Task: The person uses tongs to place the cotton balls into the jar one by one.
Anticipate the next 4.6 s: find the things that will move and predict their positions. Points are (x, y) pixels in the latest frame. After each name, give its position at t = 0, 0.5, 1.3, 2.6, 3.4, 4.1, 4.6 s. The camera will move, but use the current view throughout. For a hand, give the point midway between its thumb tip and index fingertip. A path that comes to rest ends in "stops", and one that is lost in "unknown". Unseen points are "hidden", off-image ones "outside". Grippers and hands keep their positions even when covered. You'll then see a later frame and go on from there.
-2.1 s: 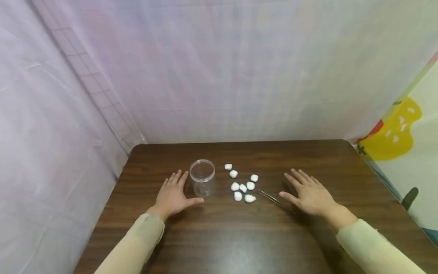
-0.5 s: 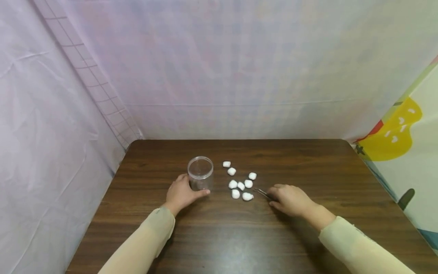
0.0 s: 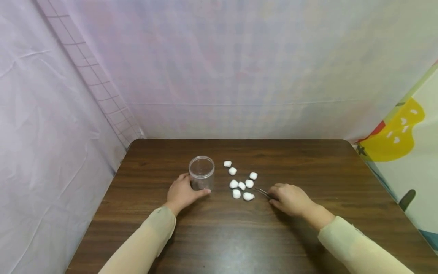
metal tweezers: (270, 196) (273, 190) (262, 195) (262, 194) (265, 187) (249, 166) (225, 157)
white cotton ball: (248, 196) (248, 196) (248, 196) (248, 197) (251, 189) (236, 168) (212, 160)
right hand: (275, 196) (279, 192) (271, 195) (271, 194) (273, 187) (258, 167) (236, 158)

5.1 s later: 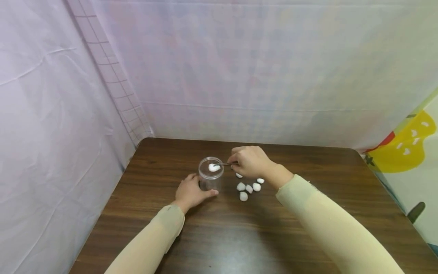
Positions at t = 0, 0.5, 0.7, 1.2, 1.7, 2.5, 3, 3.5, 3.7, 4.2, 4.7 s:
metal tweezers: (227, 164) (231, 162) (243, 163) (274, 184) (269, 186) (269, 188) (269, 187) (271, 186) (271, 186) (270, 181) (261, 168)
white cotton ball: (214, 167) (215, 181) stops
white cotton ball: (257, 186) (257, 186) (257, 186) (257, 186) (257, 186) (257, 187) (257, 187) (259, 186) (259, 186) (257, 181) (249, 169)
right hand: (236, 164) (242, 163) (254, 165) (282, 186) (279, 188) (277, 189) (278, 188) (281, 188) (281, 187) (279, 183) (271, 170)

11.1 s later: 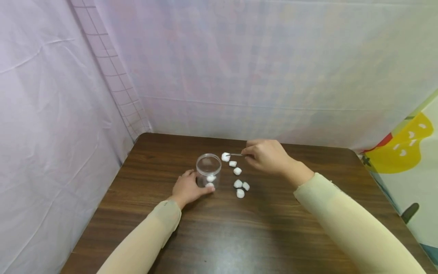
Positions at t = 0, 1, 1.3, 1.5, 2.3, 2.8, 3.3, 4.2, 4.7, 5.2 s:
metal tweezers: (239, 155) (227, 160) (244, 162) (255, 172) (258, 184) stops
white cotton ball: (226, 157) (214, 180) stops
right hand: (249, 156) (239, 160) (254, 165) (265, 174) (268, 185) stops

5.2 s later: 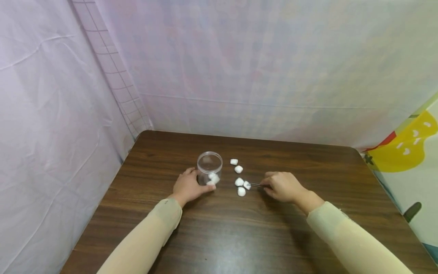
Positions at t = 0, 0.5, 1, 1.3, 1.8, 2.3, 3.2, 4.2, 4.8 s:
metal tweezers: (259, 185) (259, 185) (262, 180) (261, 176) (258, 169) (242, 157) (225, 159) (261, 183) (255, 190)
white cotton ball: (247, 185) (248, 184) (249, 180) (249, 177) (245, 170) (229, 158) (212, 167) (203, 181) (203, 181)
right hand: (268, 186) (269, 185) (271, 181) (271, 178) (267, 171) (253, 158) (236, 160) (268, 185) (265, 190)

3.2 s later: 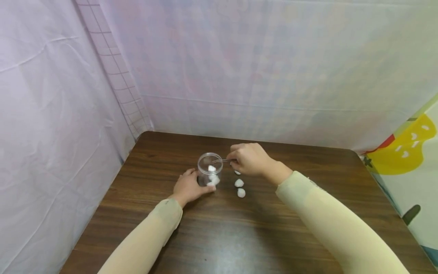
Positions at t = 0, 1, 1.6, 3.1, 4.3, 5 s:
metal tweezers: (225, 160) (260, 184) (254, 191) (255, 192) (260, 188) (257, 169)
white cotton ball: (211, 168) (202, 182) stops
white cotton ball: (241, 193) (241, 193) (241, 193) (241, 192) (247, 187) (243, 169)
right hand: (236, 161) (267, 186) (264, 191) (264, 193) (270, 189) (267, 170)

